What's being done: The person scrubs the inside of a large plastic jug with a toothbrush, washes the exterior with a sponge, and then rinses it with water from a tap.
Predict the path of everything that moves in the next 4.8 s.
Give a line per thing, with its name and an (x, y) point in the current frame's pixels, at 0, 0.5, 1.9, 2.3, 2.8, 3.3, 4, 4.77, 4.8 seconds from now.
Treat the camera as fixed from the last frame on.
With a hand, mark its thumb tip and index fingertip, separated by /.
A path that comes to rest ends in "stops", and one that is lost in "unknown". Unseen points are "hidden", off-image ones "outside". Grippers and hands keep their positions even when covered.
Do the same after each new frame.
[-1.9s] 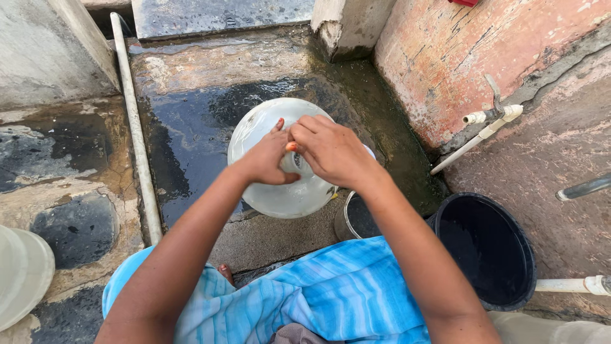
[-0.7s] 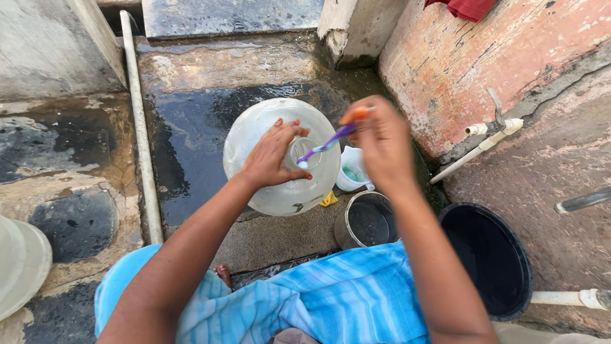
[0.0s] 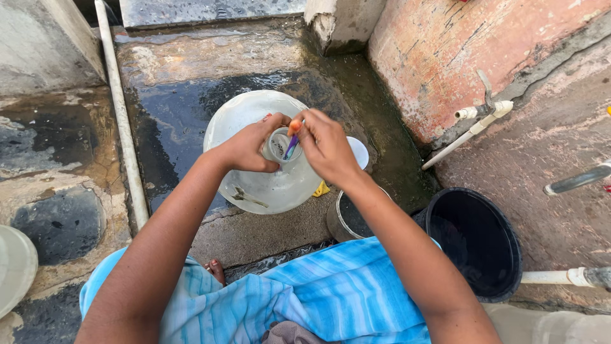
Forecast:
large clear plastic jug: (264, 153) (268, 155) (263, 155) (259, 156) (252, 153) (224, 142) (217, 113) (219, 117) (222, 115)
purple toothbrush: (292, 142) (290, 144) (305, 139) (302, 135) (292, 144) (369, 202) (361, 219) stops
left hand: (277, 169)/(292, 129) (296, 166)/(289, 124) (302, 166)/(289, 122) (295, 162)/(292, 120) (272, 171)/(290, 128) (234, 149)/(237, 114) (217, 121)/(205, 96) (220, 124)/(215, 98) (223, 121)/(217, 95)
right hand: (294, 122)/(295, 129) (289, 130)/(291, 132) (317, 114)/(317, 125) (312, 109)/(310, 125) (297, 120)/(299, 130) (357, 178)/(362, 182) (304, 169)/(304, 160) (313, 182)/(322, 181) (305, 184)/(316, 183)

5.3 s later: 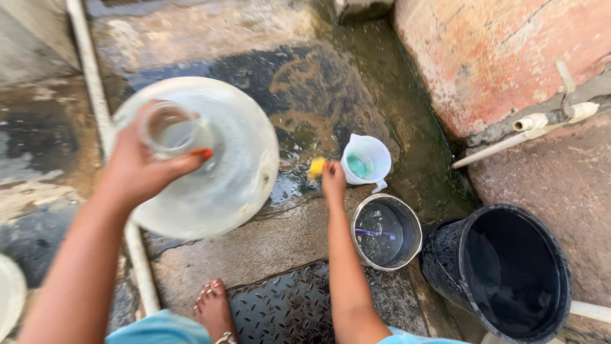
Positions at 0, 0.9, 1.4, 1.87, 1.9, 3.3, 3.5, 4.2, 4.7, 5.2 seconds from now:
large clear plastic jug: (198, 158) (170, 221) (168, 226) (138, 217) (132, 216) (161, 170) (161, 174) (172, 177) (180, 179) (179, 181)
yellow sponge: (317, 167) (259, 131) (210, 114) (213, 185) (224, 177) (273, 166) (276, 168) (290, 164) (299, 161) (268, 167)
left hand: (204, 160)/(188, 122) (175, 185)/(155, 144) (149, 188)/(124, 161) (94, 178)/(78, 159) (88, 178)/(72, 161) (40, 160)/(37, 162) (44, 159)/(37, 160) unknown
right hand: (325, 163)/(326, 167) (256, 144)/(261, 119) (211, 132)/(208, 106) (208, 217)/(207, 178) (220, 206)/(222, 169) (262, 179)/(275, 160) (275, 174)/(269, 173) (297, 168)/(280, 173) (306, 161)/(289, 153) (248, 183)/(273, 156)

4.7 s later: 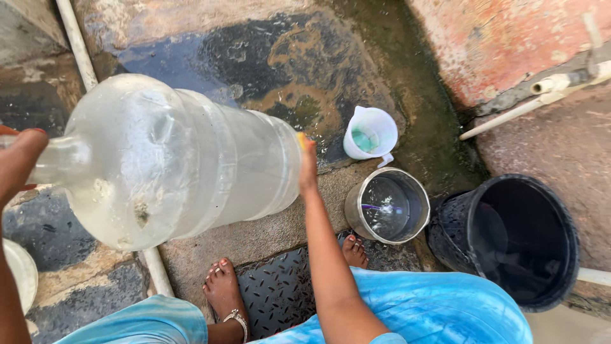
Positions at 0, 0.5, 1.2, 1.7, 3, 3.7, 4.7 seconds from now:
large clear plastic jug: (181, 162) (179, 163) (167, 167) (170, 182) (185, 158) (182, 147) (175, 138)
yellow sponge: (302, 141) (269, 148) (169, 154) (164, 103) (293, 158) (306, 145) (304, 140)
left hand: (45, 145)/(31, 144) (52, 149)/(5, 136) (61, 130)/(17, 126) (85, 133)/(43, 126) (68, 126)/(30, 124) (49, 122)/(22, 121) (63, 128)/(51, 132)
right hand: (308, 141)/(291, 133) (249, 164)/(274, 136) (170, 215)/(173, 159) (165, 131)/(171, 95) (276, 166)/(294, 142) (306, 150)/(298, 139) (319, 144)/(302, 133)

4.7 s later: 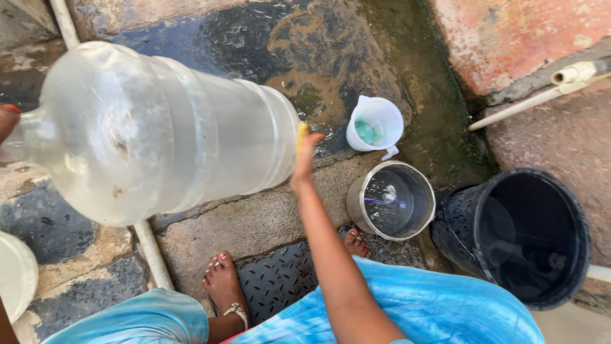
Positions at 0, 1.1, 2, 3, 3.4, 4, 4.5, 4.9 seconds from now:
large clear plastic jug: (167, 134) (176, 139) (183, 143) (176, 144) (174, 153) (169, 163) (175, 170) (176, 156)
yellow sponge: (302, 136) (304, 142) (247, 124) (170, 202) (201, 121) (174, 92) (134, 101) (141, 199)
left hand: (46, 123)/(35, 128) (60, 130)/(37, 132) (50, 110)/(12, 106) (63, 114)/(22, 110) (78, 108)/(31, 101) (75, 104)/(32, 93) (86, 118)/(48, 107) (69, 113)/(29, 107)
right hand: (316, 141)/(300, 128) (293, 146)/(307, 137) (249, 153)/(260, 111) (137, 264)/(172, 186) (178, 155)/(206, 106) (126, 168)/(171, 90) (108, 188)/(133, 94) (139, 282)/(124, 214)

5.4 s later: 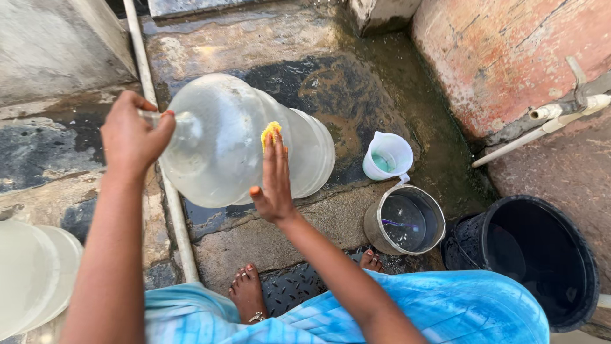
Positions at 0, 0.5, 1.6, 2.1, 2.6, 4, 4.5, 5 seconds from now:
large clear plastic jug: (244, 143) (245, 138) (231, 152) (227, 146) (222, 139) (259, 149) stops
yellow sponge: (271, 135) (284, 134) (330, 143) (336, 155) (277, 141) (273, 95) (281, 140) (278, 182)
left hand: (169, 119)/(150, 115) (152, 119)/(134, 114) (134, 129)/(124, 133) unknown
right hand: (254, 190)/(274, 140) (270, 178)/(280, 139) (321, 150)/(324, 136) (321, 167)/(334, 151) (267, 174)/(284, 144) (291, 92)/(272, 82) (270, 180)/(279, 143) (256, 217)/(288, 171)

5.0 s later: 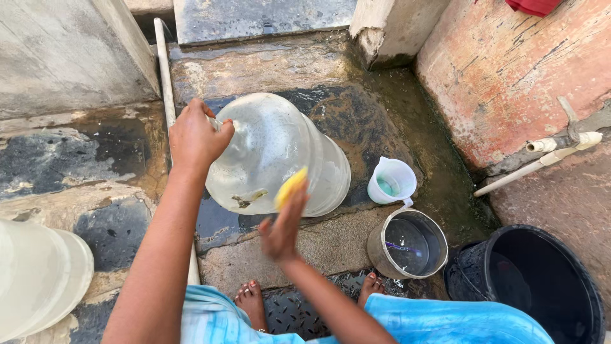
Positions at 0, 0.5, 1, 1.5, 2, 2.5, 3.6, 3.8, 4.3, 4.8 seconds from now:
large clear plastic jug: (275, 158) (266, 149) (258, 149) (244, 151) (242, 160) (243, 155) (236, 151) (239, 149) (261, 141) (259, 142)
yellow sponge: (291, 188) (324, 158) (333, 165) (310, 156) (340, 176) (287, 151) (277, 140) (318, 155) (289, 113) (257, 177)
left hand: (227, 122)/(205, 116) (201, 120)/(179, 117) (178, 125)/(160, 124) (160, 127)/(148, 134) (157, 130)/(146, 141) (165, 134)/(152, 136) (159, 132)/(146, 139) (160, 124)/(137, 128) (194, 122)/(179, 122) (204, 118)/(188, 115)
right hand: (269, 218)/(300, 179) (316, 179)/(324, 155) (314, 176)/(332, 160) (295, 178)/(312, 156) (365, 181)/(334, 172) (277, 180)/(288, 152) (268, 181)/(278, 147) (297, 172)/(313, 153) (284, 131)/(280, 113) (235, 212)/(248, 170)

